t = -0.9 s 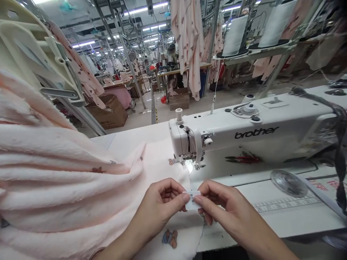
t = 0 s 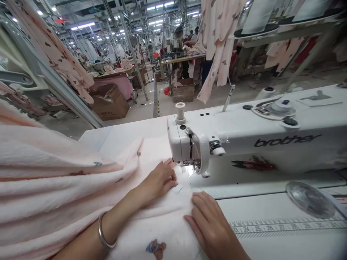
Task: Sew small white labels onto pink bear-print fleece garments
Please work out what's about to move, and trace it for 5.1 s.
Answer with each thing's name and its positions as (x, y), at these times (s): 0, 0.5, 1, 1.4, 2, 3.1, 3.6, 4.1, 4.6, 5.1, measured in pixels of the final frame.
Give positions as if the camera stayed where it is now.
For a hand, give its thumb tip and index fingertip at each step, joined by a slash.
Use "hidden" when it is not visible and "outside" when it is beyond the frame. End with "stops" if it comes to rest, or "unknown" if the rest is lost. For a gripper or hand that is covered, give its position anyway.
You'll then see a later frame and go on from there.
pink bear-print fleece garment: (111, 188) (117, 188) (119, 186) (118, 187) (115, 188) (116, 183) stops
small white label: (178, 188) (184, 186) (184, 185) (184, 184) (184, 187) (184, 184) (183, 177) (182, 172) (183, 172) hidden
left hand: (176, 181)/(176, 185) (184, 182)/(180, 187) (183, 181)/(179, 185) (182, 182)/(179, 184) (177, 217)/(186, 193) (175, 216)/(186, 193) (176, 205)/(185, 182) (176, 201)/(184, 178) (176, 199)/(184, 178) (175, 192)/(181, 173)
right hand: (193, 212)/(191, 217) (196, 208)/(191, 191) (195, 209)/(190, 192) (195, 208)/(190, 190) (195, 207)/(190, 191) (201, 166)/(195, 169) (201, 196)/(186, 181) (201, 190)/(184, 176) stops

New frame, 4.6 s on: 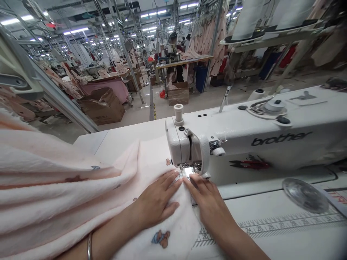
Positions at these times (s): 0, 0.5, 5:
pink bear-print fleece garment: (114, 189) (114, 188) outside
left hand: (177, 203)/(184, 180) (176, 195)/(180, 175) unknown

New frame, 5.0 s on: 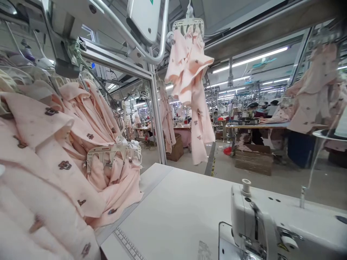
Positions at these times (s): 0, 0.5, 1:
pink bear-print fleece garment: (117, 186) (134, 195) (162, 221)

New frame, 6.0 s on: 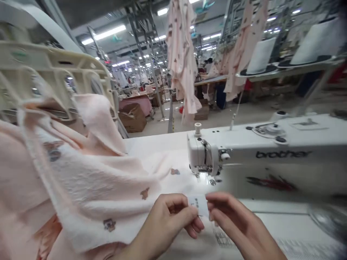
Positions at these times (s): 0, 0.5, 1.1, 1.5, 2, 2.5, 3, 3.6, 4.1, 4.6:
pink bear-print fleece garment: (103, 188) (103, 188) (135, 189) (143, 187) (147, 185) (148, 185) (146, 185) (147, 184) (148, 183) (144, 181)
small white label: (198, 205) (194, 216) (193, 189) (203, 194) (204, 194) (205, 194) (205, 194) (205, 194) (205, 193) (200, 183)
left hand: (199, 206)/(196, 224) (192, 211)/(189, 214) (189, 184)/(190, 186) (199, 187)/(198, 191) (201, 191)/(200, 194) (201, 192)/(200, 195) (196, 204)/(204, 197) (191, 215)/(208, 202) (192, 215)/(207, 202) (188, 202)/(200, 189)

